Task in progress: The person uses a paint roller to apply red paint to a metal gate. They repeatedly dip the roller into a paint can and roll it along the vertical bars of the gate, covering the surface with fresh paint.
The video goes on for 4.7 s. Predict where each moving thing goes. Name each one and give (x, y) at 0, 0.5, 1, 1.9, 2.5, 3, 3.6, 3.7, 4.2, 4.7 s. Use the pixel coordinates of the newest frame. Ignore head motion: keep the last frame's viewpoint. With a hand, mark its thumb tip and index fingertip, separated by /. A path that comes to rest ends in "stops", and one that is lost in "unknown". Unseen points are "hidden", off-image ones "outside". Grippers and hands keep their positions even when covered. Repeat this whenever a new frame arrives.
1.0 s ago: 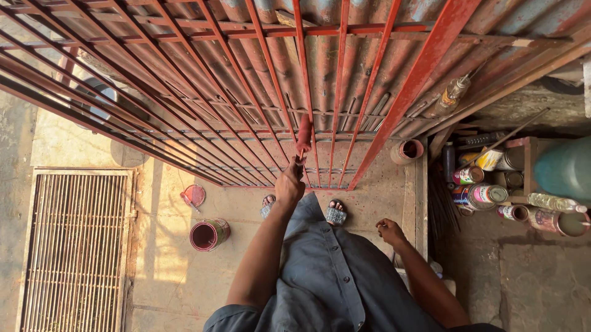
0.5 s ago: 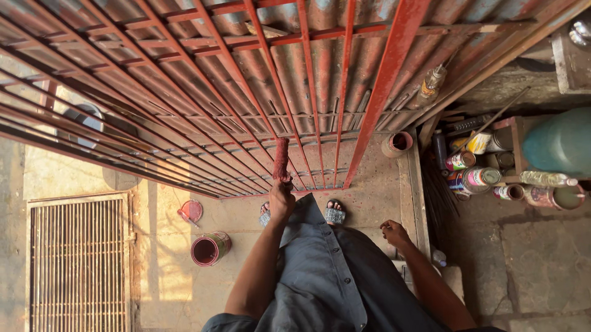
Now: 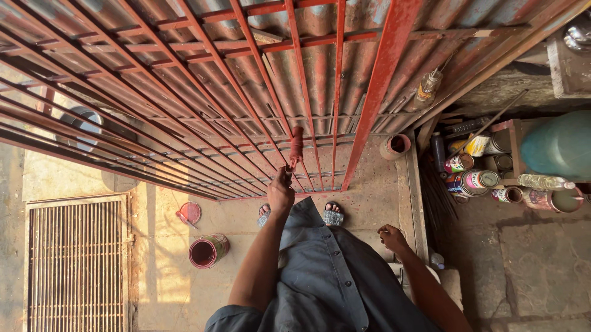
small red paint roller: (296, 148) (275, 85) (298, 140) (289, 109) (292, 114) (281, 132) (276, 85) (281, 103) (320, 144) (316, 108)
left hand: (288, 174)/(290, 158) (265, 137)/(262, 122) (303, 163)/(301, 161) (292, 148)/(293, 138) (263, 152)/(266, 133) (249, 164)/(251, 147) (235, 141)/(233, 114) (248, 155)/(250, 129) (300, 170)/(306, 149) (309, 149)/(309, 128)
right hand: (371, 224)/(368, 226) (370, 216)/(368, 219) (379, 212)/(377, 215) (379, 209)/(377, 212) (336, 207)/(334, 210) (318, 220)/(317, 221) (309, 232)/(308, 231) (316, 239)/(316, 235) (398, 196)/(394, 198) (407, 197)/(405, 200)

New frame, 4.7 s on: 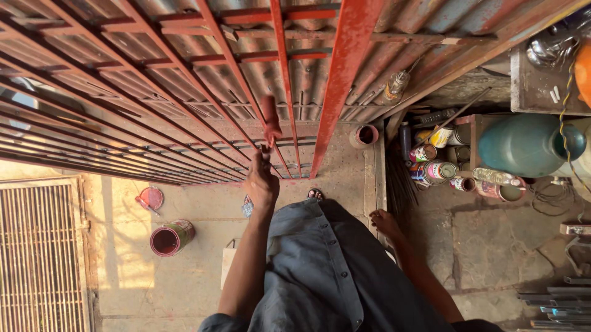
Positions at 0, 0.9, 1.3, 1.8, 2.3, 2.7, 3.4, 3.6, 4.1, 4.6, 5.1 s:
small red paint roller: (271, 120) (275, 142) (285, 139) (274, 92) (284, 148) (297, 150) (292, 95) (297, 138) (284, 160) (256, 194) (241, 186)
left hand: (262, 164)/(262, 142) (272, 170)/(271, 158) (271, 173)/(274, 158) (270, 146)/(271, 132) (276, 182)/(279, 166) (284, 179)/(287, 161) (273, 152)/(272, 131) (283, 169)/(284, 158) (275, 184)/(278, 161) (231, 230)/(232, 212) (223, 218)/(225, 206)
right hand: (364, 207)/(362, 209) (357, 205)/(355, 206) (354, 212)/(351, 215) (350, 205)/(348, 208) (360, 220)/(357, 222) (366, 220)/(362, 222) (361, 212)/(358, 215) (359, 214)/(356, 217) (358, 225)/(356, 228) (341, 216)/(340, 218) (302, 218)/(301, 219)

